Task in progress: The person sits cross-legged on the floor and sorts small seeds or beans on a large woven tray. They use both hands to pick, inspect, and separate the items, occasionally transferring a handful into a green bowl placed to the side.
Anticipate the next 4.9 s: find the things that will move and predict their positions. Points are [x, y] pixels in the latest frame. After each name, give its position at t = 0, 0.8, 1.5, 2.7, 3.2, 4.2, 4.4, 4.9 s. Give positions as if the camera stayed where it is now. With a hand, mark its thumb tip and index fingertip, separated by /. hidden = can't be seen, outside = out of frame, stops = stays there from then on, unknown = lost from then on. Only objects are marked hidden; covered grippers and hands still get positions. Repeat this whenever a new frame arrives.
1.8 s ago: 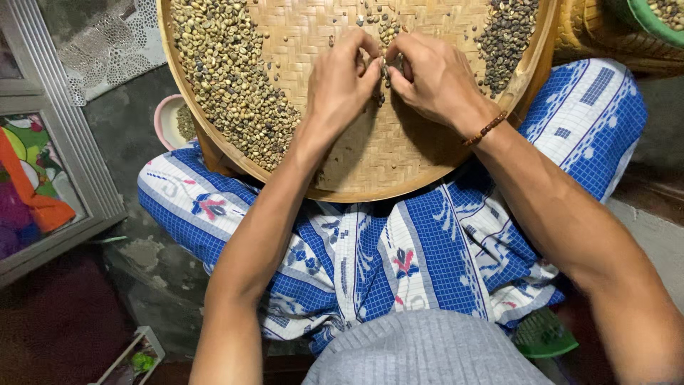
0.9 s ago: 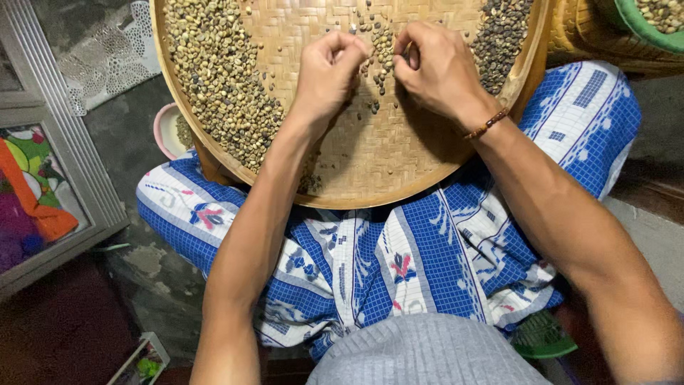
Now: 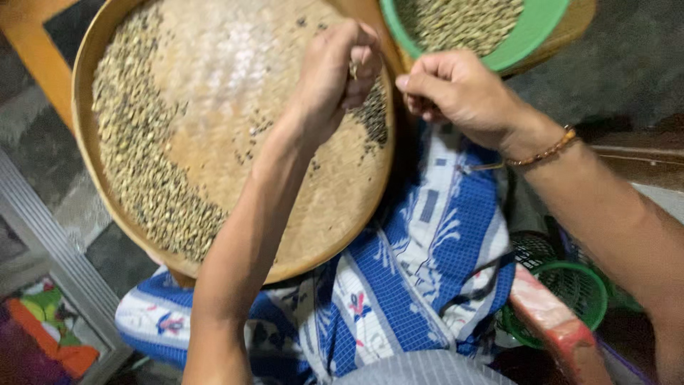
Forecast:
left hand: [363, 34]/[368, 47] outside [276, 131]/[275, 129] [269, 123]/[262, 122] [263, 128]/[258, 127] [256, 112]/[257, 118] [266, 121]/[268, 123] [273, 128]/[277, 129]

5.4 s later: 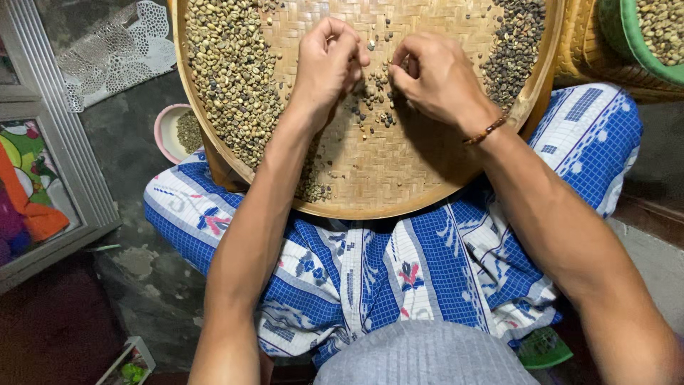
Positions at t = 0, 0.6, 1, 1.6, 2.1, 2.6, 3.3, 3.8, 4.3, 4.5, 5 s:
left hand: [356, 38]/[356, 39] [367, 68]/[370, 67] [360, 52]/[359, 56] [368, 74]/[369, 77] [368, 54]/[366, 54] [349, 47]/[346, 50] [361, 73]/[363, 70] [363, 72]/[364, 71] [332, 59]/[332, 59] [348, 77]/[354, 73] [357, 77]/[355, 77]
right hand: [395, 69]/[404, 66] [424, 41]/[426, 40] [403, 73]/[410, 72] [425, 39]/[428, 38] [402, 55]/[409, 52] [395, 65]/[395, 62] [397, 60]/[397, 55] [417, 38]/[413, 41] [387, 80]/[392, 74] [398, 70]/[401, 68] [391, 93]/[397, 83]

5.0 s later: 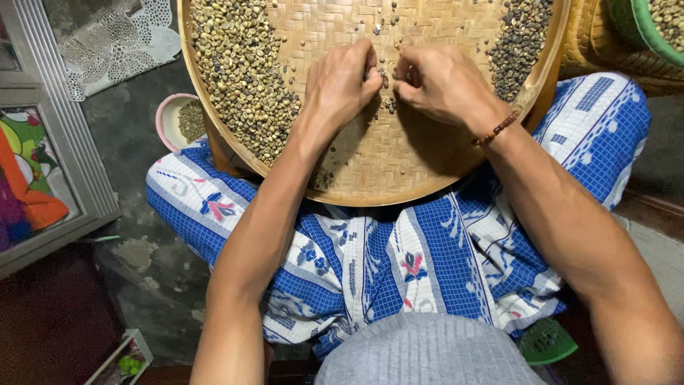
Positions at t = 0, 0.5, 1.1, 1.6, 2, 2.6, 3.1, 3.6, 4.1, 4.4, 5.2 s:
left hand: [368, 68]/[366, 68] [362, 60]/[360, 64] [374, 88]/[373, 81] [396, 78]/[399, 83] [378, 46]/[383, 60] [396, 72]/[396, 77] [400, 73]/[399, 76] [389, 62]/[387, 63] [407, 69]/[407, 69] [404, 66]/[405, 63] [411, 80]/[408, 81]
right hand: [403, 84]/[408, 74] [390, 93]/[393, 85] [429, 70]/[427, 66] [431, 72]/[428, 67] [420, 82]/[419, 78] [432, 81]/[431, 79] [446, 58]/[446, 56] [427, 76]/[427, 72] [455, 51]/[458, 46] [430, 66]/[431, 62] [451, 48]/[454, 46]

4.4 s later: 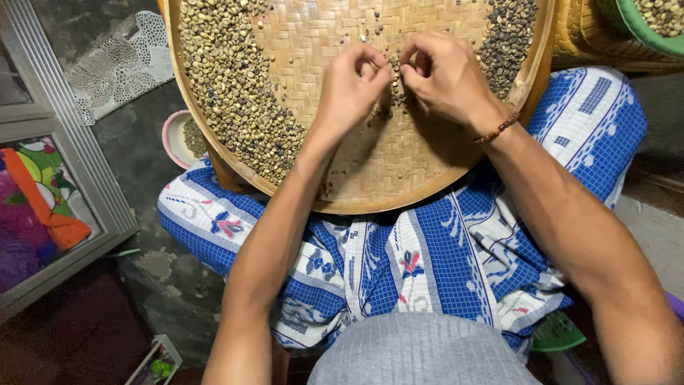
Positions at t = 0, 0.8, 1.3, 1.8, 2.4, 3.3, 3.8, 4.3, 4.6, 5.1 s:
small cluster of mixed coffee beans: [395, 83] [395, 83] [395, 83] [395, 83] [395, 83] [395, 83] [395, 83] [395, 83] [395, 83] [372, 123]
left hand: [382, 71]/[383, 68] [391, 83]/[389, 84] [368, 66]/[368, 64] [366, 90]/[368, 66] [383, 80]/[376, 81] [343, 58]/[350, 66] [461, 25]/[462, 39] outside outside [324, 56]/[342, 54]
right hand: [408, 68]/[408, 64] [427, 49]/[430, 46] [413, 62]/[417, 59] [399, 88]/[401, 83] [426, 56]/[427, 52] [412, 74]/[415, 73] [474, 84]/[495, 105] outside outside [361, 152]/[376, 72]

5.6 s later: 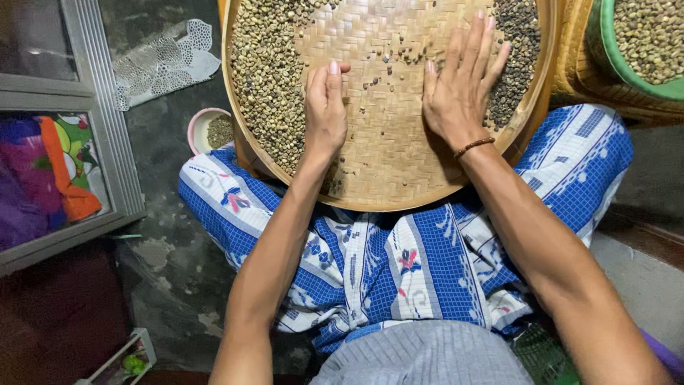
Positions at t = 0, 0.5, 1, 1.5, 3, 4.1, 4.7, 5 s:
small cluster of mixed coffee beans: [404, 59] [458, 72] hidden hidden hidden hidden hidden hidden
heap of pale coffee beans: hidden hidden hidden hidden [335, 55] [386, 51] [380, 49] [388, 43]
left hand: [332, 67]/[348, 72] [356, 71]/[363, 64] [365, 68]/[373, 59] [336, 66]/[336, 52] [315, 32]/[321, 11] [365, 41]/[357, 10] [376, 46]/[357, 14] [347, 47]/[347, 34]
right hand: [421, 62]/[455, 17] [372, 106]/[391, 52] [371, 117]/[396, 60] [404, 78]/[447, 28] [338, 49]/[330, 11] [401, 54]/[408, 7] [425, 54]/[432, 16] [386, 125]/[371, 83]

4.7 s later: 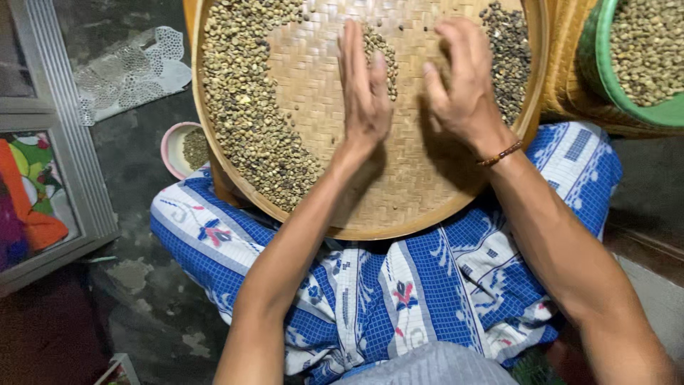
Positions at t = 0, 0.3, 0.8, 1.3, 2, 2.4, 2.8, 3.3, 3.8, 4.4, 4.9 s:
heap of pale coffee beans: [378, 59] [388, 54] [380, 71] [399, 69] [388, 83] stops
left hand: [376, 59]/[354, 21] [344, 59]/[344, 44] [378, 134]/[369, 124] [346, 119]/[341, 116] [367, 122]/[363, 117] [359, 116]/[353, 114] [372, 129]/[370, 126] [365, 113]/[365, 118] [382, 132]/[376, 132] [374, 120]/[370, 118] [364, 104]/[364, 114]
right hand: [427, 66]/[435, 27] [384, 140]/[368, 96] [396, 142]/[395, 75] [382, 157]/[378, 103] [398, 134]/[402, 123] [391, 135]/[397, 129] [421, 103]/[423, 99] [393, 131]/[395, 126] [421, 102]/[423, 98] [420, 100]/[421, 97] [403, 119]/[411, 119]

